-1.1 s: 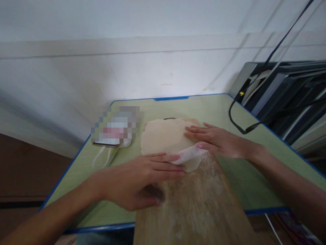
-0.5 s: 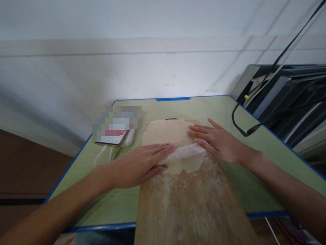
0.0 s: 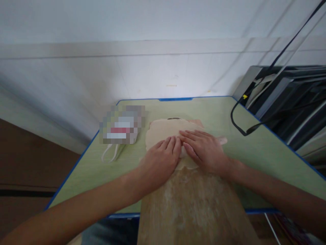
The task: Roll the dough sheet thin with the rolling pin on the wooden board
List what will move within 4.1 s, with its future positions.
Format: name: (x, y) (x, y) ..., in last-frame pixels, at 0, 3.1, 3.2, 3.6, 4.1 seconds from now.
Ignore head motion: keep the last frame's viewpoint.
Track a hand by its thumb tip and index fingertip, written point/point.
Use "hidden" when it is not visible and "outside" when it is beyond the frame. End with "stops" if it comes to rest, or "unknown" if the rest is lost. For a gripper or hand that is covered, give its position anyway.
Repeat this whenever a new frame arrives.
floured wooden rolling pin: (183, 150) (179, 130) (179, 130) (180, 133) (180, 139)
left hand: (176, 155)/(180, 142) (180, 122)/(178, 117) unknown
right hand: (184, 144)/(178, 139) (171, 121)/(171, 116) (170, 122)/(171, 116) (176, 120)/(171, 120) (176, 126)/(169, 121)

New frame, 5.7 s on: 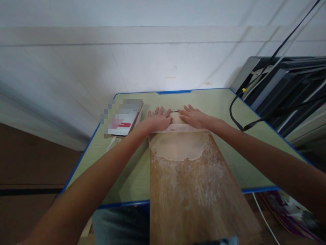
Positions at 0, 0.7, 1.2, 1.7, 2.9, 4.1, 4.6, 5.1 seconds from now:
floured wooden rolling pin: (178, 128) (181, 140) (183, 151) (188, 161) (181, 143) (179, 145) (182, 146) (194, 157)
left hand: (171, 118)/(170, 112) (175, 134)/(176, 123) (180, 163)/(180, 141) (181, 194)/(185, 160) (159, 149)/(175, 138) (157, 151)/(171, 139) (162, 163)/(177, 142) (175, 210)/(198, 189)
right hand: (180, 117)/(177, 111) (183, 132)/(175, 123) (188, 152)/(180, 137) (197, 172)/(185, 154) (201, 141)/(186, 132) (200, 128)/(190, 123) (202, 132)/(190, 126) (204, 142)/(191, 134)

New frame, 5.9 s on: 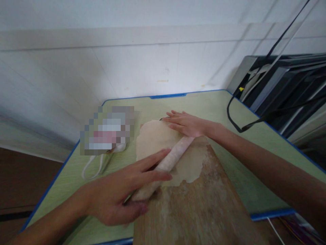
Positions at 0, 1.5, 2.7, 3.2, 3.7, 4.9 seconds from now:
floured wooden rolling pin: (172, 158) (172, 160) (184, 166) (189, 170) (183, 172) (174, 140)
left hand: (145, 210)/(174, 179) (150, 213)/(175, 168) (158, 205)/(180, 175) (150, 210)/(181, 187) (162, 189)/(172, 169) (166, 123)/(163, 117)
right hand: (168, 126)/(162, 119) (169, 131)/(163, 121) (190, 143)/(179, 135) (199, 151)/(186, 139) (204, 170)/(195, 149) (191, 145)/(183, 128)

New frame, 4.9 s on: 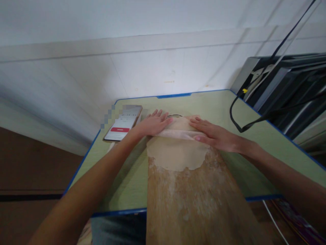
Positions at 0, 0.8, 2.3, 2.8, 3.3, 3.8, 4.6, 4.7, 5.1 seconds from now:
floured wooden rolling pin: (178, 134) (180, 144) (180, 139) (179, 144) (178, 155) (175, 162) (173, 171) (172, 171) (171, 176)
left hand: (172, 119)/(169, 114) (169, 134)/(169, 125) unknown
right hand: (194, 138)/(187, 124) (194, 164)/(188, 137) (194, 149)/(189, 132) (194, 165)/(192, 140) (194, 184)/(191, 155) (192, 200)/(190, 164) (190, 222)/(187, 178) (191, 222)/(187, 179) (193, 225)/(186, 186)

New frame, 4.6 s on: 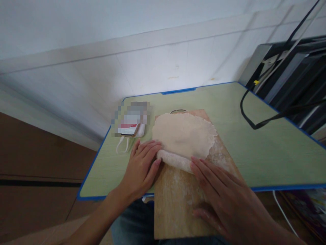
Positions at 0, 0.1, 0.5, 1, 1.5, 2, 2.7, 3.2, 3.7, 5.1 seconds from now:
floured wooden rolling pin: (177, 161) (177, 162) (175, 166) (181, 156) (182, 156) (176, 164) (197, 146) (200, 144) (202, 143) (193, 141)
pale dough sheet: (183, 135) (183, 135) (183, 135) (183, 135) (183, 135) (183, 135) (183, 135) (184, 138) (184, 138) (192, 138)
left hand: (158, 158)/(165, 150) (158, 161)/(164, 152) (155, 171)/(162, 155) (171, 130)/(179, 124) (178, 122)/(179, 115) (172, 132)/(173, 123) (143, 136)/(148, 132) (153, 143)/(147, 130) (179, 165)/(183, 155) (179, 134)/(181, 124)
right hand: (194, 205)/(190, 168) (194, 206)/(191, 169) (196, 207)/(190, 174) (200, 185)/(194, 160) (201, 187)/(195, 162) (203, 198)/(186, 175) (224, 177)/(216, 156) (226, 174)/(219, 157) (233, 175)/(224, 159) (207, 138)/(198, 125)

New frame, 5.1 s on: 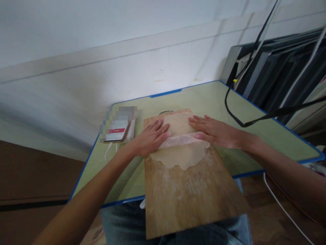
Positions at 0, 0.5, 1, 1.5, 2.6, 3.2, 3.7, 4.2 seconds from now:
floured wooden rolling pin: (181, 140) (187, 150) (187, 162) (186, 149) (188, 167) (175, 152) (188, 164) (180, 152)
left hand: (167, 135)/(169, 125) (172, 152)/(171, 136) (177, 189)/(174, 154) (172, 147)/(168, 133) (195, 201)/(170, 158) (177, 165)/(161, 147) (200, 190)/(174, 156) (180, 167)/(164, 148)
right hand: (193, 136)/(185, 124) (203, 157)/(192, 136) (214, 190)/(200, 156) (199, 157)/(194, 135) (210, 173)/(201, 145) (170, 131)/(167, 120) (203, 150)/(191, 136) (176, 131)/(172, 120)

